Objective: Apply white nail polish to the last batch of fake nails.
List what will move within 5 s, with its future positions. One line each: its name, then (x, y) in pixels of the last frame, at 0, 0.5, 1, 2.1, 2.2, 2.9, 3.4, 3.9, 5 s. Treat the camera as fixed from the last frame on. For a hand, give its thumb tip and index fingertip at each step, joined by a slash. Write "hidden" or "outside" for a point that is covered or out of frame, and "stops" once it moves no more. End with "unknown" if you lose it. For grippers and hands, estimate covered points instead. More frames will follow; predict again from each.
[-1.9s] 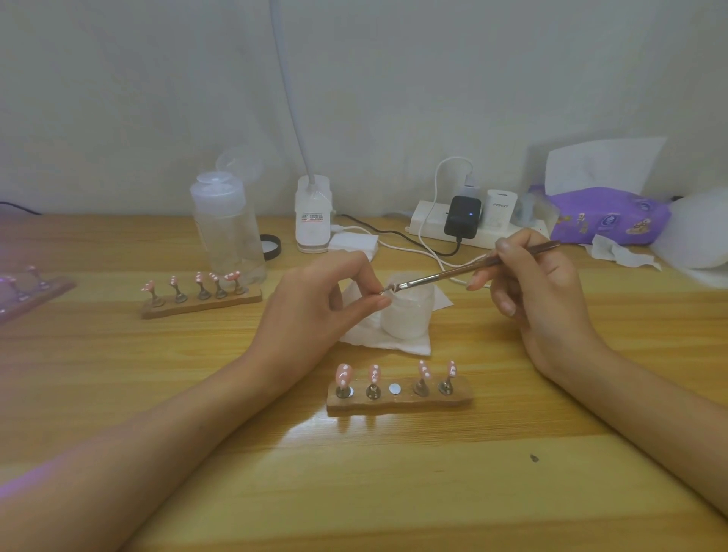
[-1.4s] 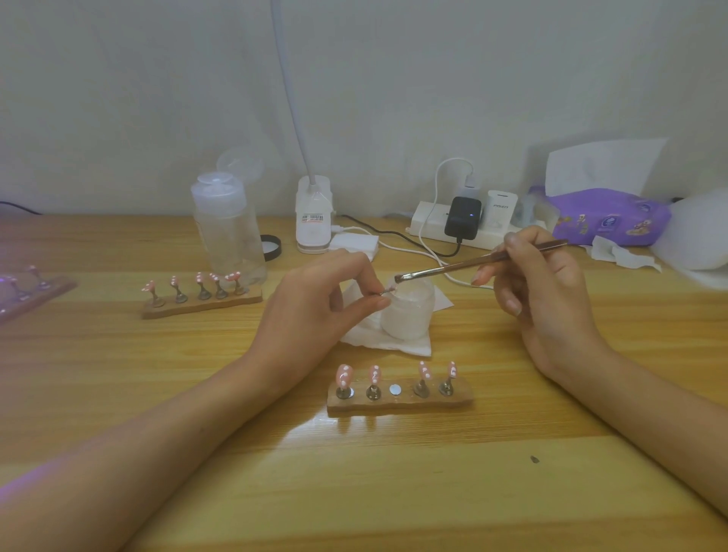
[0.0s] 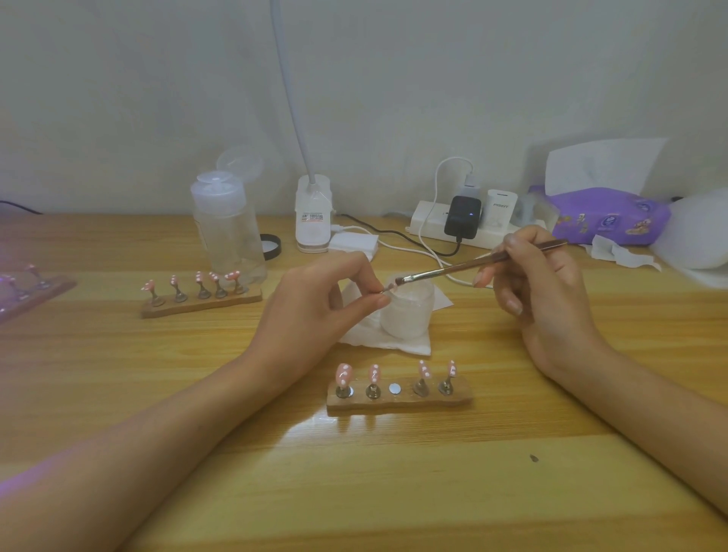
thin brown nail brush: (480, 262) (477, 266) (477, 266) (475, 266) (475, 267) (477, 268) (518, 253) (524, 270) (500, 266)
pink fake nail on metal stand: (387, 289) (387, 290) (387, 290) (388, 289) (388, 289) (387, 292) (388, 292) (387, 292) (402, 385)
left hand: (386, 297)/(375, 299) (387, 298)/(373, 300) (388, 296)/(375, 301) (388, 297)/(374, 298) (388, 296)/(374, 298) (386, 299)/(373, 301) (385, 299)/(373, 302) (385, 300)/(374, 302) (417, 395)/(419, 389)
right hand: (505, 233)/(507, 256) (499, 237)/(501, 258) (500, 240)/(500, 260) (499, 238)/(501, 259) (500, 238)/(502, 259) (502, 238)/(504, 259) (541, 229)/(547, 246) (549, 255)/(549, 238) (532, 244)/(530, 238)

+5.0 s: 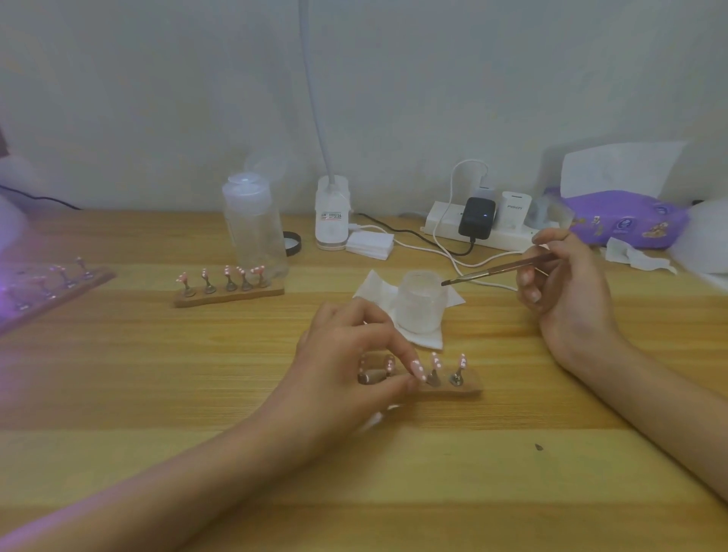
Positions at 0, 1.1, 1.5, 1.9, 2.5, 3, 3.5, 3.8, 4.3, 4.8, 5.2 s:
thin brown nail brush: (512, 266) (509, 265) (504, 264) (503, 265) (504, 265) (507, 263) (497, 256) (478, 252) (488, 254) (472, 259) (488, 253)
pink fake nail on metal stand: (435, 371) (437, 371) (440, 374) (438, 373) (441, 373) (447, 333) (395, 239) (386, 258) (395, 281) stops
left hand: (428, 384)/(431, 378) (440, 381)/(435, 367) (439, 379)/(437, 367) (442, 376)/(437, 371) (432, 375)/(440, 372) (451, 339)/(448, 339) (405, 252)/(402, 246) (393, 267)/(389, 265) (396, 286)/(391, 282) stops
right hand: (543, 246)/(541, 239) (538, 234)/(542, 247) (533, 229)/(534, 247) (532, 230)/(533, 248) (532, 231)/(534, 248) (529, 228)/(535, 249) (523, 221)/(523, 242) (487, 217)/(493, 237) (511, 219)/(513, 237) (473, 230)/(478, 250) (509, 216)/(510, 236)

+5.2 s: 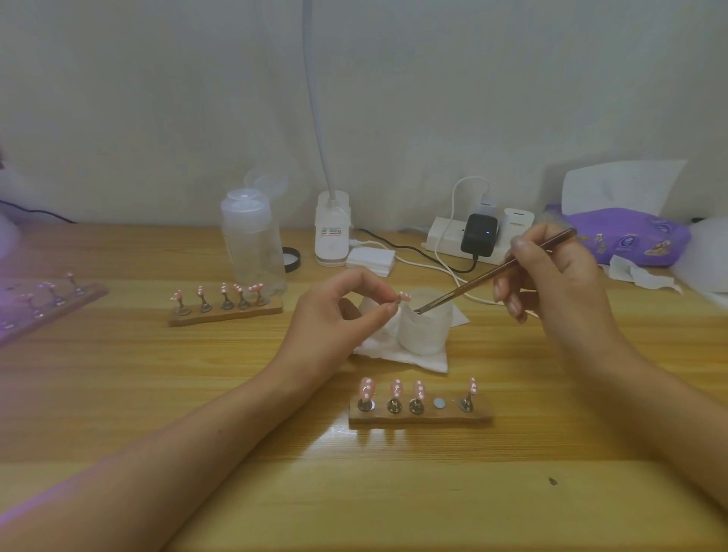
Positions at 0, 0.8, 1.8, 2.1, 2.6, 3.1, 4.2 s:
left hand: (395, 306)/(393, 303) (398, 310)/(397, 310) (398, 312)/(394, 317) (403, 311)/(396, 317) stops
right hand: (515, 235)/(516, 256) (523, 255)/(518, 273) (526, 252)/(528, 275) (525, 252)/(525, 273) (521, 256)/(523, 276) stops

